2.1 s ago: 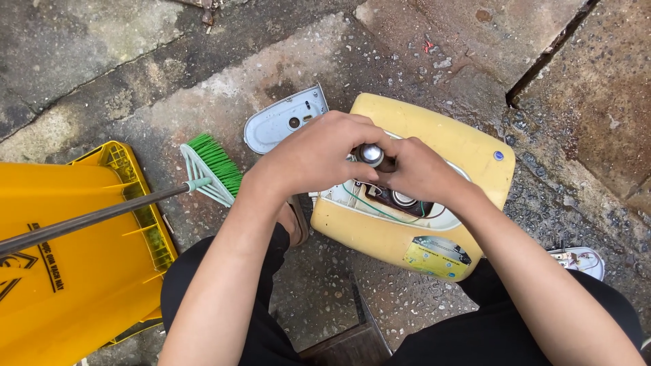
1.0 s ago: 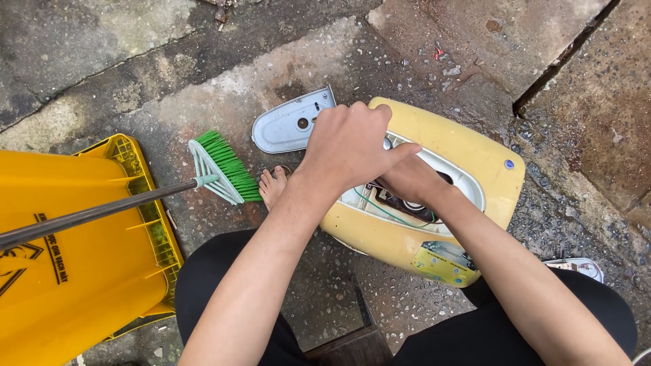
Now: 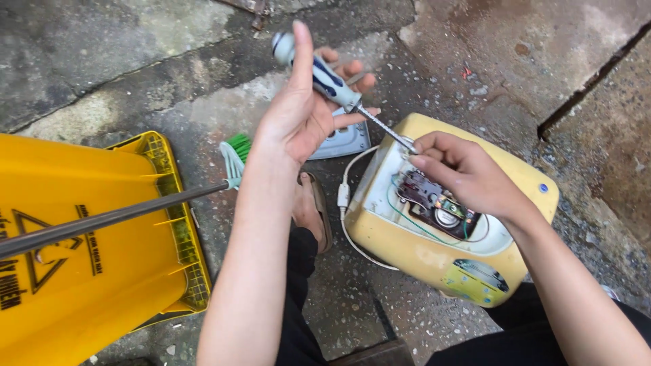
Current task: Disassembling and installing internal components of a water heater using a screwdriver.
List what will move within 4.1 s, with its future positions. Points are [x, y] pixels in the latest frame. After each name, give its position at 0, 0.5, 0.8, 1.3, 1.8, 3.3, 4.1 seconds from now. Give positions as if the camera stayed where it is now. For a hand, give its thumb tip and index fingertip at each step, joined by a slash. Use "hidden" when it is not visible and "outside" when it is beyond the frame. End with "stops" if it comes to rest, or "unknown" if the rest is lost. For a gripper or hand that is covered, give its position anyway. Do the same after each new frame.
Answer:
gray and blue screwdriver: [336, 89] [280, 67] [279, 65] [304, 101] [385, 103] [423, 67] [419, 69]
left hand: [293, 38]/[333, 57] [200, 49]/[252, 46] [202, 51]/[251, 54] [238, 42]/[283, 63] [339, 46]/[376, 63] [417, 43]/[428, 54] [412, 48]/[425, 54]
right hand: [417, 161]/[410, 161] [361, 113]/[354, 109] [376, 138]/[362, 136] [394, 149]/[380, 149] [477, 166]/[450, 156] [404, 212]/[411, 174] [402, 208]/[407, 169]

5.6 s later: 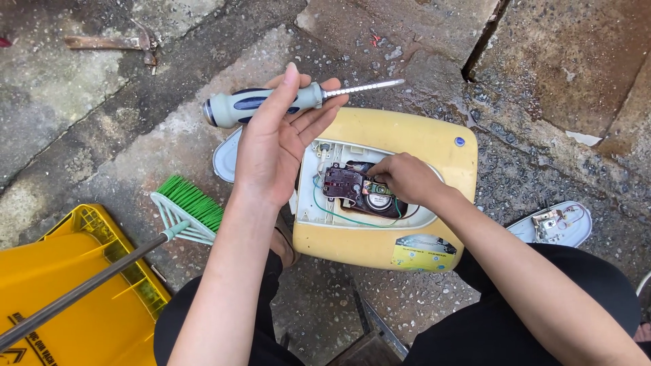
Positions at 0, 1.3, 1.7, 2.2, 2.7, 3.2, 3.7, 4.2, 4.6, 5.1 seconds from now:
gray and blue screwdriver: [300, 99] [302, 102] [309, 98] [318, 95] [310, 134] [327, 151] [307, 159] [319, 169] [319, 175] [321, 180]
left hand: [286, 81]/[306, 82] [286, 86]/[307, 88] [289, 82]/[310, 86] [311, 83]/[320, 85] [348, 146]/[347, 136] [344, 167]/[351, 160] [330, 177]/[334, 171] [337, 189]/[342, 185] [340, 193]/[344, 187] [345, 191]/[340, 187]
right hand: [382, 179]/[371, 176] [368, 173]/[360, 172] [363, 176]/[362, 174] [369, 184]/[361, 180] [395, 184]/[381, 175] [394, 193]/[384, 179] [390, 201]/[385, 190] [388, 194]/[380, 183] [378, 206]/[367, 196] [359, 217]/[349, 182]

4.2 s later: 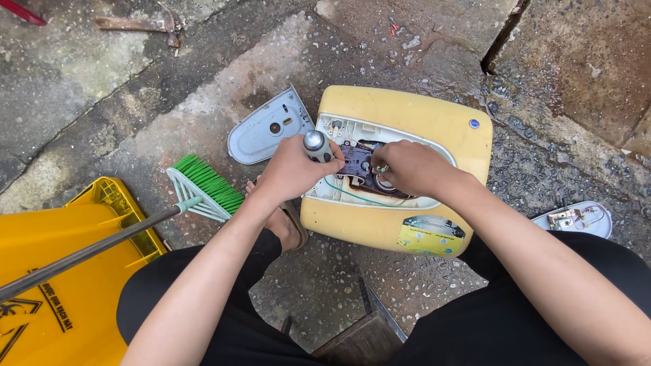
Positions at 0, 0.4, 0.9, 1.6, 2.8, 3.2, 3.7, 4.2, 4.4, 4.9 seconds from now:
gray and blue screwdriver: [317, 146] [317, 152] [320, 159] [332, 157] [302, 167] [329, 146] [341, 145] [326, 148] [321, 159] [336, 143]
left hand: [334, 166]/[339, 163] [336, 170]/[341, 165] [342, 170]/[338, 167] [350, 172]/[318, 178] [324, 166]/[318, 181] [340, 146]/[323, 175] [339, 177]/[350, 141] [318, 163]/[323, 160] [314, 165]/[323, 164] [336, 166]/[342, 155]
right hand: [386, 177]/[379, 166] [377, 189]/[367, 180] [349, 189]/[342, 155] [327, 178]/[336, 151] [307, 185]/[297, 166] [324, 165]/[327, 141] [326, 159]/[348, 139] [324, 167]/[342, 145] [325, 179]/[325, 155] [323, 163]/[338, 142]

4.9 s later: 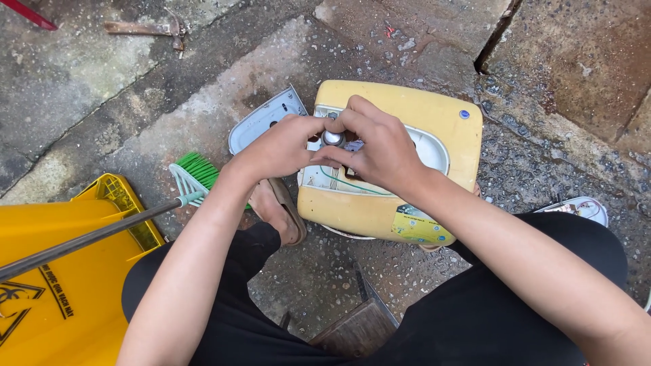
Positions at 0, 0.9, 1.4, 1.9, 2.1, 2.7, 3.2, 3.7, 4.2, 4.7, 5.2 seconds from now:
gray and blue screwdriver: [333, 136] [329, 144] [324, 153] [336, 143] [329, 161] [334, 150] [335, 145] [329, 151] [336, 146] [337, 151] [342, 152]
left hand: [333, 158]/[339, 148] [325, 167]/[334, 141] [328, 178]/[331, 141] [341, 164]/[324, 149] [327, 179]/[334, 147] [343, 171]/[340, 139] [350, 160]/[325, 147] [353, 165]/[328, 150] [352, 164]/[327, 149] [351, 163]/[331, 149] [346, 173]/[338, 156]
right hand: [320, 155]/[334, 134] [325, 159]/[331, 134] [327, 166]/[317, 144] [328, 160]/[326, 134] [328, 179]/[317, 157] [334, 162]/[323, 143] [335, 158]/[328, 136] [337, 158]/[329, 143] [335, 161]/[329, 137] [334, 164]/[326, 141] [337, 168]/[332, 144]

